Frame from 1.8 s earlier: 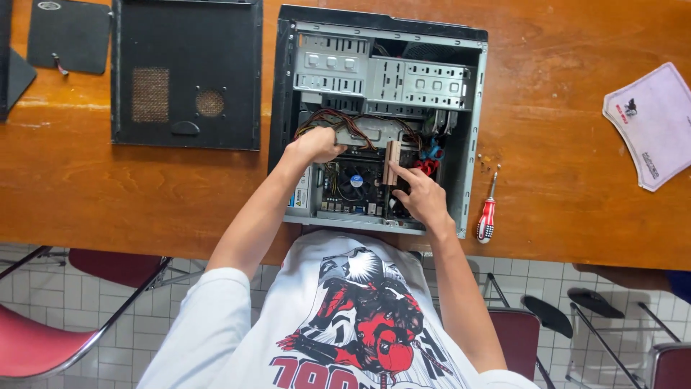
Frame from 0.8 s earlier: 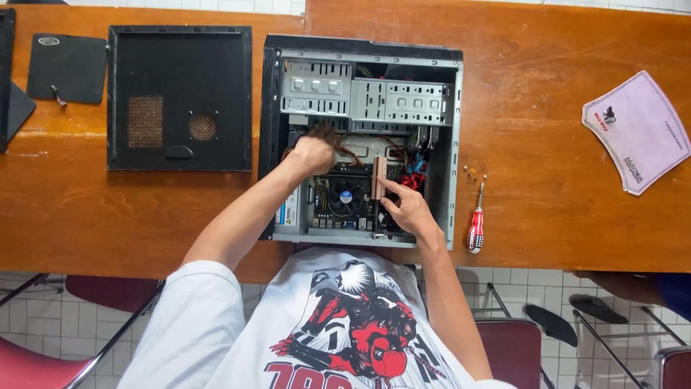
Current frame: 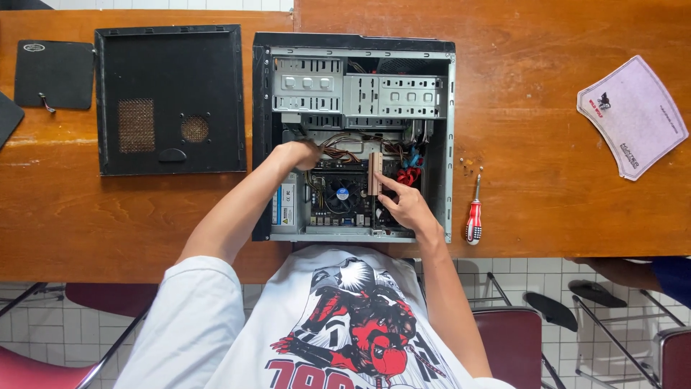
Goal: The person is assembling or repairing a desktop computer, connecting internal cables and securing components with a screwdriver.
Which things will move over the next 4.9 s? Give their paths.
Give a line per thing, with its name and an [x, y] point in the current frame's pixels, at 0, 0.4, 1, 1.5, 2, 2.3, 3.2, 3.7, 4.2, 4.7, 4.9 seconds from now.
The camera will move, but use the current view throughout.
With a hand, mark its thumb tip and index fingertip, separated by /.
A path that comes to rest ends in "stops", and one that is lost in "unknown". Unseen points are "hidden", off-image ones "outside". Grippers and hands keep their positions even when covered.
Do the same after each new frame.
multicolored power cable bundle: [329, 147] [327, 149] [329, 148] [329, 146] [330, 145] [330, 144] [330, 145] [329, 146] [329, 143] [315, 136] [305, 136]
left hand: [312, 159]/[315, 151] [305, 157]/[305, 154] [305, 148]/[308, 149] [307, 158]/[307, 155] [314, 154]/[312, 153] [316, 152]/[315, 146] [314, 152]/[316, 138] [322, 150]/[316, 143] [318, 152]/[316, 147] [345, 163]/[343, 148] [383, 150]/[390, 129]
right hand: [380, 196]/[375, 173] [380, 196]/[375, 174] [379, 193]/[374, 172] [380, 193]/[374, 172] [379, 190]/[373, 169] [378, 191]/[372, 169] [402, 178]/[407, 171] [405, 160]/[412, 161] [409, 160]/[413, 160] [408, 157]/[411, 158] [415, 157]/[427, 152]

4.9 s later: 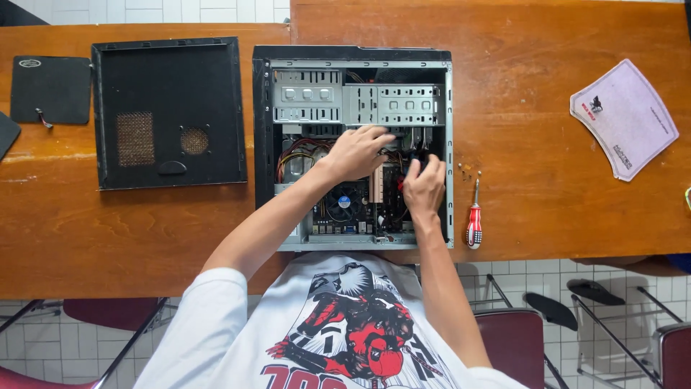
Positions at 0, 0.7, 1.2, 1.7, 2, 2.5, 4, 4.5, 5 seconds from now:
left hand: [385, 158]/[392, 137] [420, 135]/[424, 98] [420, 136]/[424, 96] [421, 136]/[425, 95] [421, 137]/[425, 95] [421, 136]/[424, 95] [392, 175]/[395, 174] [383, 183]/[391, 176] [382, 181]/[387, 176]
right hand: [416, 163]/[428, 158] [419, 157]/[419, 160] [404, 196]/[421, 181] [403, 201]/[422, 184] [388, 184]/[429, 165] [420, 191]/[420, 181] [409, 183]/[418, 184] [407, 211]/[414, 193] [423, 160]/[422, 162]

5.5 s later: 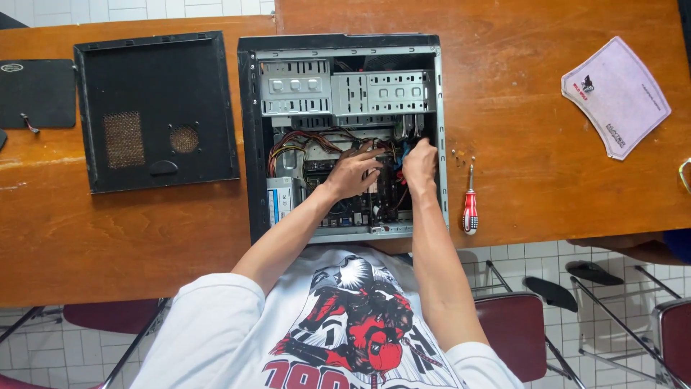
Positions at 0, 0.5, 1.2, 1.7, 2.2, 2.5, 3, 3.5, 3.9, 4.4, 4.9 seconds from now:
coiled red SATA cable: [402, 176] [404, 175] [404, 181] [401, 183] [409, 189] [410, 201] [387, 172] [390, 178] [399, 182] [412, 174] [419, 167]
left hand: [380, 170]/[384, 169] [382, 170]/[384, 171] [381, 170]/[389, 166] [384, 169]/[388, 168] [384, 173]/[389, 164] [399, 211]/[415, 189] [380, 172]/[384, 163] [386, 180]/[386, 161] [399, 189]/[407, 179] [419, 181]/[413, 166] [424, 170]/[424, 163]
right hand: [414, 154]/[414, 154] [416, 152]/[420, 149] [416, 152]/[422, 149] [419, 164]/[417, 157] [424, 194]/[419, 189] [409, 209]/[415, 193] [423, 197]/[426, 187] [396, 187]/[401, 169] [405, 190]/[405, 175] [419, 182]/[420, 174] [423, 179]/[425, 164]

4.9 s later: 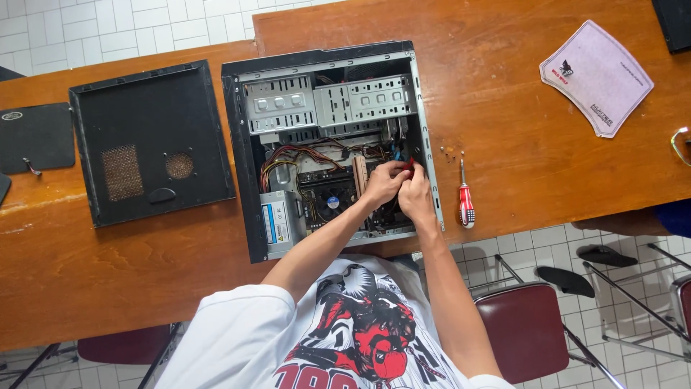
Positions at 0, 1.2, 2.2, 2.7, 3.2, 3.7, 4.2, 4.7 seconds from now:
left hand: [411, 170]/[410, 163] [408, 177]/[408, 172] [405, 179]/[404, 165] [403, 188]/[402, 168] [368, 169]/[373, 154] [270, 169]/[267, 153] [271, 170]/[271, 161] [259, 164]/[236, 135]
right hand: [410, 179]/[411, 165] [400, 172]/[412, 155] [404, 156]/[406, 150] [411, 159]/[406, 158] [408, 154]/[405, 151] [407, 152]/[404, 148] [406, 154]/[406, 150] [405, 157]/[404, 156]

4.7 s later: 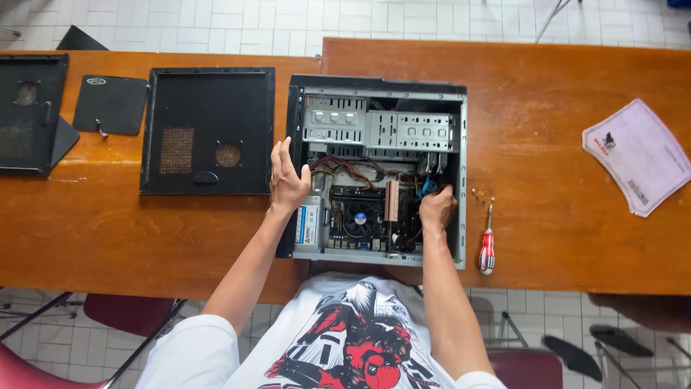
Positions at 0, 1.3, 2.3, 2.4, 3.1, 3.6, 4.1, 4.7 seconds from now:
right hand: [438, 192]/[437, 191] [419, 194]/[424, 194] [414, 201]/[419, 195] [408, 214]/[418, 196] [425, 194]/[435, 186] [424, 185]/[424, 193] stops

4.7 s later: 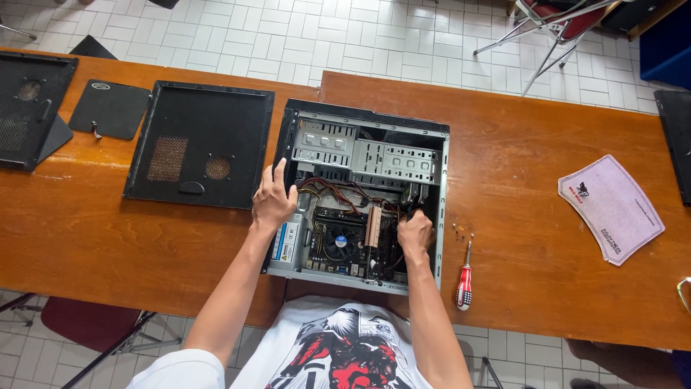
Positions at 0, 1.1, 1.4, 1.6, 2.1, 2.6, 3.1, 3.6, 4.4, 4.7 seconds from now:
left hand: [292, 188]/[284, 160] [289, 188]/[283, 162] [286, 188]/[269, 165] [286, 188]/[273, 175] [287, 189]/[273, 176] [284, 187]/[272, 175] [284, 186]/[273, 176] [290, 189]/[275, 162] [283, 187]/[304, 158] [284, 185]/[304, 159]
right hand: [406, 217]/[406, 221] [406, 212]/[408, 217] [405, 213]/[406, 217] [405, 213]/[406, 217] [405, 213]/[406, 218] [403, 214]/[407, 217] [405, 214]/[408, 217] [399, 219]/[403, 216] [432, 198]/[447, 171] [435, 198]/[440, 185]

